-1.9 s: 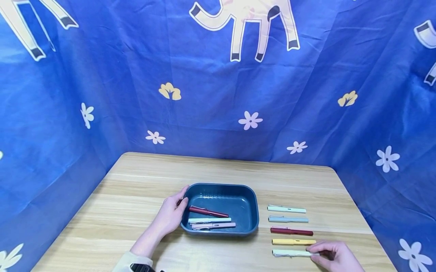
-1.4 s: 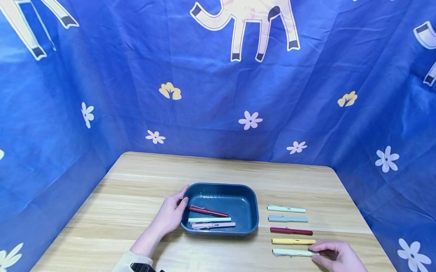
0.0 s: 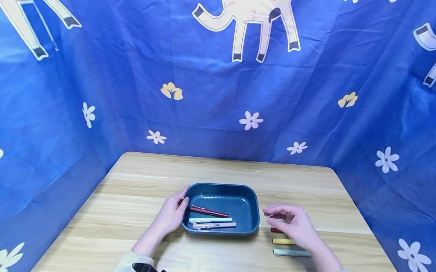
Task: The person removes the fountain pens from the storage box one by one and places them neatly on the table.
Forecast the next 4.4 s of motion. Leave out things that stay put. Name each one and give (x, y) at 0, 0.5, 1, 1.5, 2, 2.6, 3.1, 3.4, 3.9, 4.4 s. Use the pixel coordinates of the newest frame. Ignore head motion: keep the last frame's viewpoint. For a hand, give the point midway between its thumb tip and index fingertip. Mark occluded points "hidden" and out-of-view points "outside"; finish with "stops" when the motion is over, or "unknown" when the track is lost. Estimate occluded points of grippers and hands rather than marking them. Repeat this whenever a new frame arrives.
dark red fountain pen: (209, 212) (209, 212) (209, 212) (209, 212) (209, 212) (208, 212) (210, 210) (211, 208) (214, 206) (219, 204)
right hand: (257, 218) (235, 209) (220, 205) (208, 205) (205, 211) (202, 215) (205, 211) (206, 209) (208, 206) (214, 204)

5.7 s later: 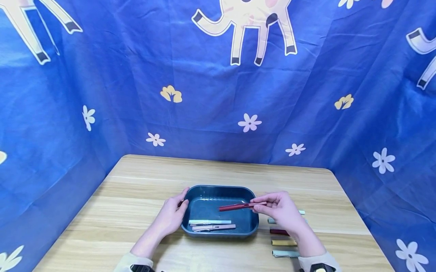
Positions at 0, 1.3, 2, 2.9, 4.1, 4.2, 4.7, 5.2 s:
dark red fountain pen: (243, 206) (288, 226) (300, 249) (304, 268) outside outside outside (301, 268)
right hand: (242, 205) (288, 228) (299, 252) (302, 268) (299, 271) (300, 271) (299, 271) (300, 268)

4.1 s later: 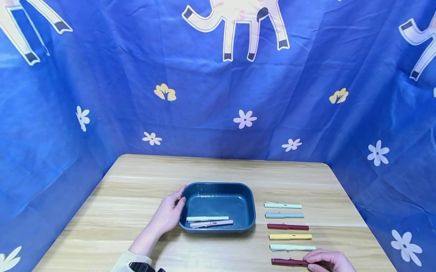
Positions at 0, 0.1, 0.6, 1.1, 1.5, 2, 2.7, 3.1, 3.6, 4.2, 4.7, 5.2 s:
dark red fountain pen: (296, 263) (296, 263) (295, 262) (306, 262) stops
right hand: (296, 265) (296, 265) (295, 264) (296, 261) (295, 253) (290, 240) (272, 216) (256, 208) (240, 202) (223, 200) (212, 201) (203, 207)

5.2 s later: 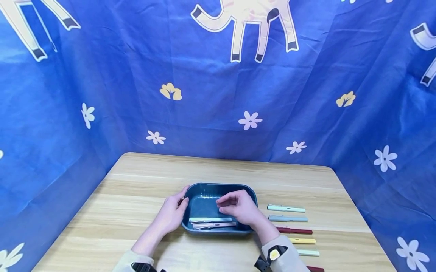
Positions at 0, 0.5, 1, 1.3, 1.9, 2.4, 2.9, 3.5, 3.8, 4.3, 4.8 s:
pale green fountain pen: (211, 220) (211, 220) (209, 219) (209, 219) (210, 214) (210, 211) (214, 205) (227, 204) (236, 205) (255, 212) (272, 224)
right hand: (206, 208) (204, 215) (204, 220) (204, 221) (204, 213) (205, 209) (212, 204) (225, 204) (235, 205) (254, 214) (273, 226)

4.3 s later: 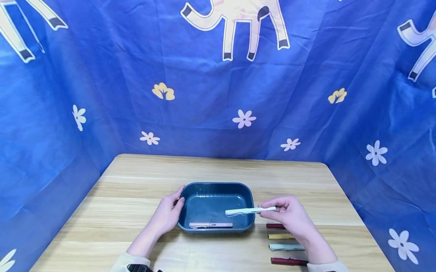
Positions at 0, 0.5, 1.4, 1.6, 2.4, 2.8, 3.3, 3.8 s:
pale green fountain pen: (250, 210) (267, 221) (293, 258) (294, 263) (293, 270) stops
right hand: (249, 212) (268, 223) (295, 261) (298, 265) outside outside outside (293, 271)

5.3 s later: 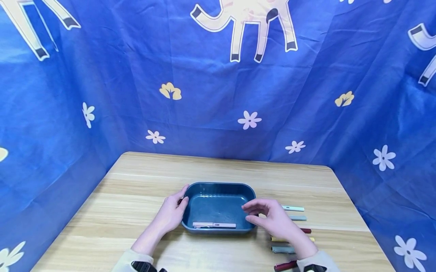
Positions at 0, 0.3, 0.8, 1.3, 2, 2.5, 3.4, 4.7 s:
lilac fountain pen: (214, 224) (214, 224) (214, 224) (214, 225) (212, 219) (214, 214) (241, 217) (283, 252)
right hand: (233, 214) (223, 212) (215, 219) (211, 227) (206, 217) (209, 212) (240, 216) (287, 253)

